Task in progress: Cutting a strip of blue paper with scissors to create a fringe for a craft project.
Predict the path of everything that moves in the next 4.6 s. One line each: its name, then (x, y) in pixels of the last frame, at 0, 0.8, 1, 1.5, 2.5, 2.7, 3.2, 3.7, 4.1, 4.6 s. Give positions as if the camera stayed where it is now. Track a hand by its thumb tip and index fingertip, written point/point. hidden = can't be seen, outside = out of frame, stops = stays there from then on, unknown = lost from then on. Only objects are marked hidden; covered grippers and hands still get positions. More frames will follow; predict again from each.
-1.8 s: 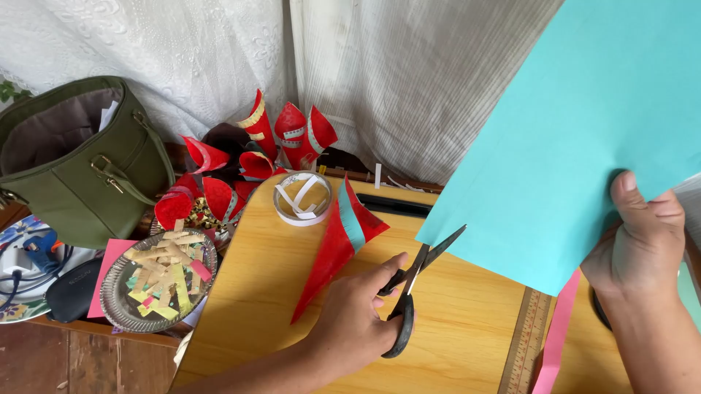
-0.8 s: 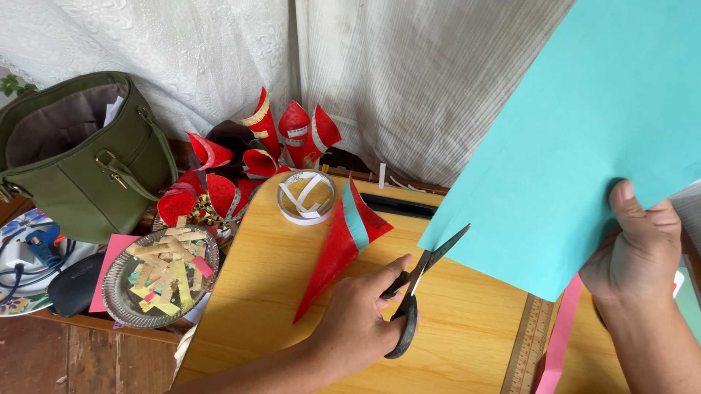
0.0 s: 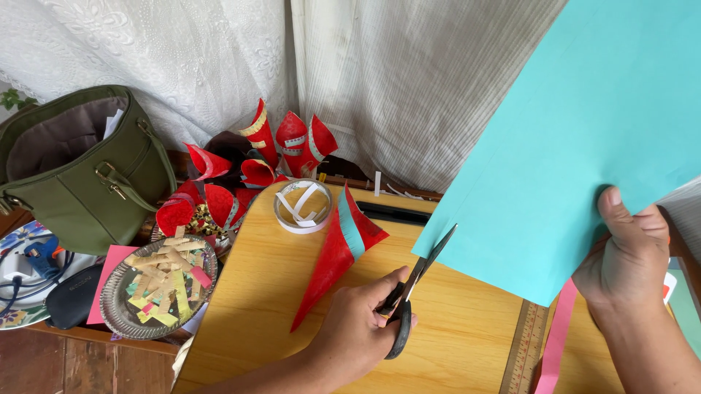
blue paper sheet: (577, 147) (581, 145) (582, 148) (562, 144) (552, 147) (552, 148) (552, 148) (574, 159) (575, 161) (562, 159)
left hand: (413, 319)/(414, 270) (415, 318)/(413, 271) (420, 324)/(406, 264) (415, 315)/(397, 257) (411, 309)/(396, 304) (411, 308)/(396, 306) (414, 309)/(396, 310) (415, 312)/(401, 309) (410, 312)/(422, 264) (411, 308)/(420, 265)
right hand: (608, 189)/(611, 162) (609, 190)/(611, 164) (600, 194)/(603, 168) (598, 202)/(609, 174) (574, 209)/(574, 192) (575, 208)/(574, 189) (576, 207)/(578, 190) (588, 215)/(609, 180) (586, 211)/(609, 166) (563, 217)/(579, 170)

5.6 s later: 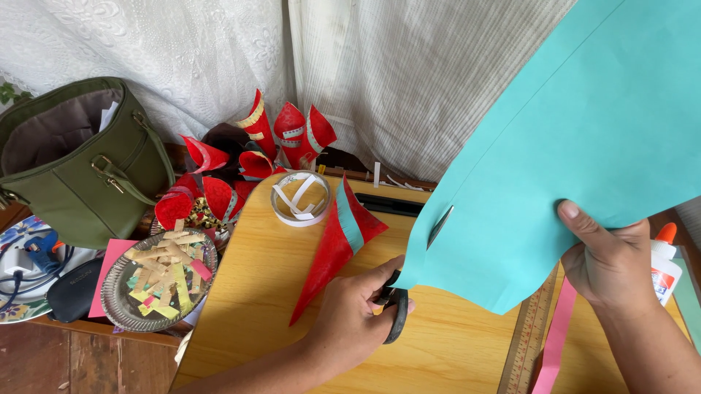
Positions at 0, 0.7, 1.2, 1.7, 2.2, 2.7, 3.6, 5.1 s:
black-handled scissors: (403, 289) (398, 294) (395, 301) (394, 302) (396, 302) (399, 280) (392, 281) (422, 226)
blue paper sheet: (564, 151) (556, 151) (551, 156) (552, 155) (554, 154) (543, 171) (534, 184) (514, 210)
left hand: (409, 303)/(417, 258) (409, 302)/(421, 274) (405, 302)/(416, 266) (404, 300)/(419, 274) (407, 300)/(421, 274) (399, 307)/(417, 260) (393, 306)/(416, 263) (410, 301)/(404, 249)
right hand: (565, 208)/(583, 158) (554, 217)/(573, 165) (542, 228)/(550, 182) (541, 227)/(552, 178) (542, 227)/(554, 176) (547, 220)/(562, 175) (532, 226)/(543, 182) (518, 242)/(522, 198)

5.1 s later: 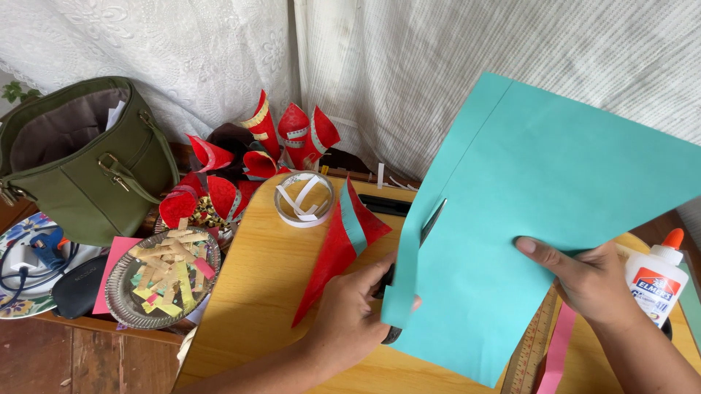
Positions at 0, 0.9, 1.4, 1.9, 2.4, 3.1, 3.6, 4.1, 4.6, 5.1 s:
black-handled scissors: (428, 228) (422, 227) (425, 226) (426, 224) (428, 221) (431, 216) (417, 224) (416, 220) (419, 217) (423, 210)
blue paper sheet: (520, 213) (514, 216) (514, 214) (517, 215) (517, 218) (516, 216) (488, 239) stops
left hand: (415, 302)/(410, 251) (404, 297)/(413, 253) (408, 298)/(414, 253) (393, 303)/(413, 253) (400, 302)/(411, 254) (408, 300)/(409, 249) (408, 298)/(408, 261) (402, 295)/(409, 249) (391, 298)/(406, 241) (399, 300)/(406, 239)
right hand: (524, 245)/(528, 201) (513, 251)/(512, 216) (513, 248)/(512, 215) (513, 250)/(511, 218) (512, 250)/(510, 221) (513, 250)/(513, 212) (492, 264)/(487, 236) (490, 264)/(485, 242) (492, 265)/(484, 251) (490, 265)/(482, 244)

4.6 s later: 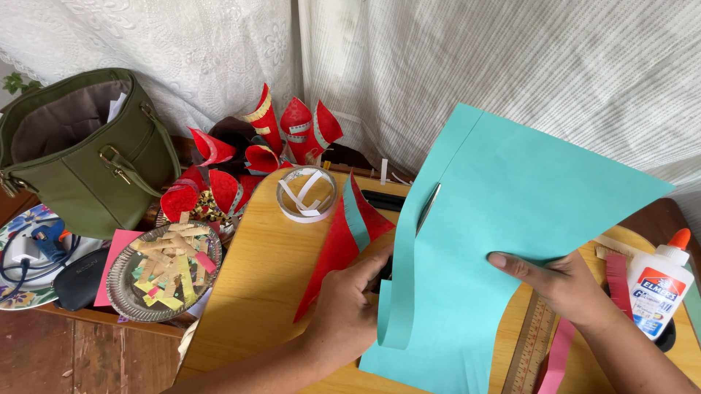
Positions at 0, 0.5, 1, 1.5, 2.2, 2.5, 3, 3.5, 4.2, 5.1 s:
black-handled scissors: (425, 214) (429, 207) (418, 211) (421, 207) (418, 296) (414, 287) (425, 302) (432, 297) (413, 303) (406, 306)
blue paper sheet: (493, 236) (491, 236) (478, 246) (478, 246) (551, 287) (530, 279) (494, 328) (478, 334) (468, 338) (468, 337)
left hand: (395, 296)/(411, 238) (404, 297)/(412, 237) (406, 285)/(408, 228) (396, 289)/(410, 230) (415, 322)/(427, 287) (416, 316)/(421, 273) (412, 326)/(420, 283) (409, 326)/(420, 281) (416, 327)/(420, 284) (411, 328)/(418, 287)
right hand: (497, 264)/(489, 249) (495, 263)/(487, 243) (483, 273)/(474, 246) (484, 272)/(476, 246) outside/(578, 187) (629, 241)/(616, 177) (625, 268)/(598, 225) (508, 287)/(494, 264) (500, 285)/(489, 259) (500, 285)/(491, 257)

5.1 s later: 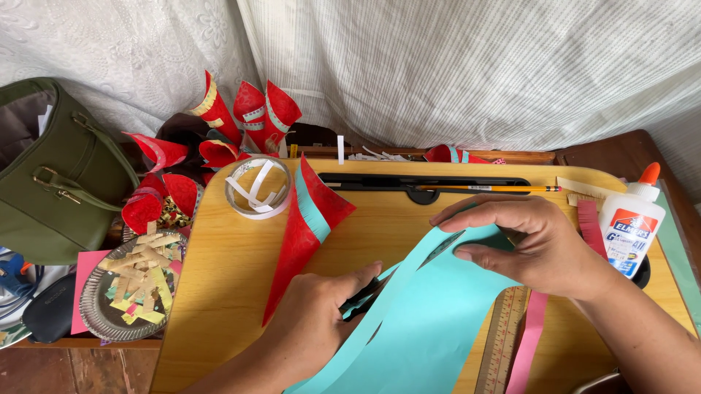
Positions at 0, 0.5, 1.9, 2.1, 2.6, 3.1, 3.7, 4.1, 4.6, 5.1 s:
black-handled scissors: (370, 291) (367, 295) (367, 296) (367, 295) (367, 294) (358, 291) (366, 261) (370, 258) stops
blue paper sheet: (429, 317) (426, 315) (425, 324) (423, 327) (424, 326) (419, 323) (441, 317) (448, 303) (503, 302) (506, 287)
narrow blue paper strip: hidden hidden hidden hidden hidden (369, 306) (394, 283) (378, 282) (355, 329) (355, 332)
left hand: (376, 314)/(381, 269) (377, 313)/(378, 271) (380, 312)/(382, 267) (381, 315)/(382, 268) (378, 311)/(383, 269) (373, 308)/(378, 275) (382, 309)/(372, 260) (376, 296)/(376, 261) (376, 294)/(374, 265) (378, 290)/(375, 261)
right hand: (458, 257)/(445, 229) (470, 241)/(456, 222) (452, 253)/(439, 234) (446, 257)/(431, 243) (443, 258)/(431, 244) (456, 252)/(440, 232) (485, 235)/(466, 213) (509, 195)/(486, 181) (532, 166)/(511, 181) (410, 249)/(400, 267)

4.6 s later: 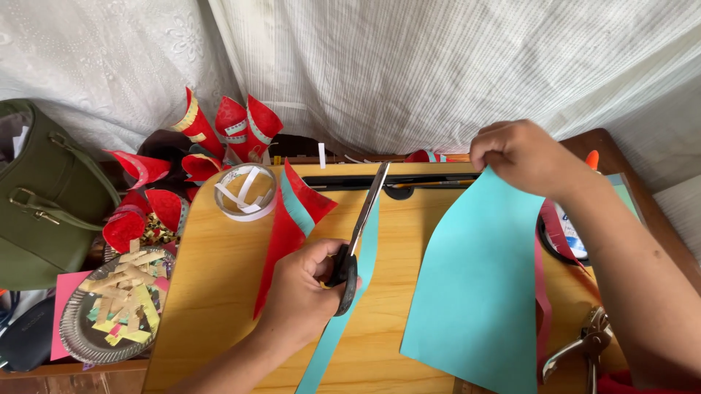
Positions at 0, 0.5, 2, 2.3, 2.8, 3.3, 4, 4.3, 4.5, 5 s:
black-handled scissors: (352, 250) (351, 245) (312, 216) (337, 231) (361, 242) (357, 249) (359, 262) stops
blue paper sheet: (480, 285) (478, 267) stops
narrow blue paper strip: (344, 317) (344, 319) (405, 313) (416, 320) (438, 315) (461, 295) stops
left hand: (361, 283)/(358, 256) (363, 278)/(359, 251) (337, 248)/(325, 216) (357, 259)/(344, 232) (365, 277)/(361, 243) (341, 287)/(345, 239) (343, 296)/(348, 250) stops
right hand: (496, 158)/(479, 173) (389, 237)/(383, 256) (397, 313)/(346, 269) (377, 278)/(370, 271) (375, 287)/(387, 276) (411, 228)/(410, 230) (407, 245)/(412, 238) stops

